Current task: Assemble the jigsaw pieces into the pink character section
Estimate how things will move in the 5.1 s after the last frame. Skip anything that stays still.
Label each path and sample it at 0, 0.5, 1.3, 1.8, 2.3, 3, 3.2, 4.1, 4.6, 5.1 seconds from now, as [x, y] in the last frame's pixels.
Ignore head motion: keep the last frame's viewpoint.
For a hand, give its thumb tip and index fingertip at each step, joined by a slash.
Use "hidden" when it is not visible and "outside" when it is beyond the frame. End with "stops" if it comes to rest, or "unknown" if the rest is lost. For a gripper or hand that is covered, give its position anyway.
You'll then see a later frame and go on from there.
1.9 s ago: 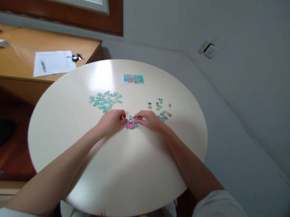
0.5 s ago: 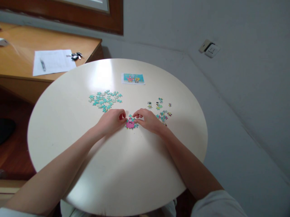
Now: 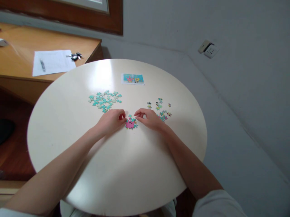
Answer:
left hand: [125, 119]/[123, 121] [122, 118]/[123, 120] [126, 129]/[125, 121] [125, 126]/[125, 121] [126, 125]/[126, 121] [123, 113]/[120, 115] [123, 113]/[121, 115] [119, 114]/[117, 114] stops
right hand: [136, 118]/[135, 117] [138, 124]/[137, 119] [137, 126]/[135, 120] [137, 126]/[135, 119] [137, 126]/[135, 119] [159, 99]/[159, 100] [166, 98]/[165, 99] [161, 109]/[161, 110] [161, 116]/[160, 113] [162, 115]/[161, 112]

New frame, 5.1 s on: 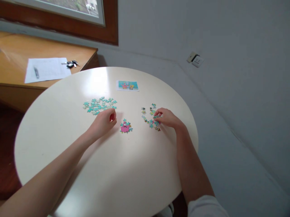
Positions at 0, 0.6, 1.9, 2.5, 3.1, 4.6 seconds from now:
teal and yellow jigsaw piece: [155, 117] [153, 111] [131, 121] [131, 123] stops
left hand: [115, 120]/[112, 121] [118, 121]/[114, 122] [122, 127]/[123, 127] stops
right hand: [156, 120]/[155, 118] [153, 114]/[153, 114] [132, 122]/[130, 122] [133, 123]/[131, 124] stops

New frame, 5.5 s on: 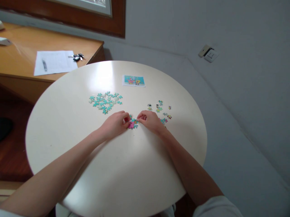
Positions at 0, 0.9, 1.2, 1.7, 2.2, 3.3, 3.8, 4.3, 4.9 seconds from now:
left hand: [129, 122]/[128, 125] [129, 122]/[128, 125] [130, 122]/[129, 123] [129, 131]/[128, 118] [130, 129]/[128, 121] [130, 126]/[128, 120] stops
right hand: [137, 120]/[138, 121] [138, 120]/[137, 120] [140, 121]/[138, 119] [142, 123]/[139, 120] [141, 123]/[139, 121] [161, 105]/[158, 103] [168, 108]/[164, 104] [170, 109]/[167, 103] [172, 114]/[170, 114]

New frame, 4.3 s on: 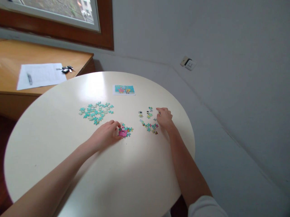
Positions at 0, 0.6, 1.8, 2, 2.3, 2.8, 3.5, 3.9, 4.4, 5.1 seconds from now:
right hand: [159, 115]/[157, 109] [162, 119]/[161, 120] [145, 127]/[146, 125] stops

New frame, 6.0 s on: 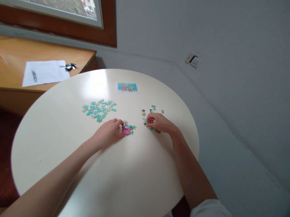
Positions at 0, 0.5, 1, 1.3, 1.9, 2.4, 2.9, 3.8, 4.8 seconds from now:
teal jigsaw piece with dark patch: [145, 123] [143, 122] [140, 120] [136, 122] [134, 125] [132, 126] [132, 128] [133, 139] [133, 140]
left hand: [125, 133]/[124, 126] [125, 133]/[124, 127] [125, 131]/[124, 125] [124, 131]/[123, 125] [125, 131]/[123, 125] [128, 129]/[128, 128] [129, 130]/[131, 129] [127, 127]/[127, 130] [122, 125]/[121, 128]
right hand: [147, 126]/[148, 124] [148, 123]/[145, 123] [143, 120]/[138, 121] [139, 124]/[135, 122] [137, 126]/[134, 126] [135, 129]/[132, 129] [133, 130]/[130, 127] [133, 134]/[131, 132] [135, 141]/[135, 139]

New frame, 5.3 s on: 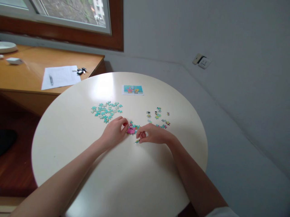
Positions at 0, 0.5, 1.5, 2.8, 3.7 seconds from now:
teal jigsaw piece with dark patch: [138, 141] [141, 119] stops
left hand: [128, 125]/[126, 129] [127, 122]/[128, 124] [134, 132]/[142, 123] [135, 136]/[143, 119] [135, 135]/[144, 120]
right hand: [140, 142]/[138, 141] [141, 121]/[142, 121] [140, 120]/[139, 117] [141, 118]/[139, 118] [141, 118]/[140, 119]

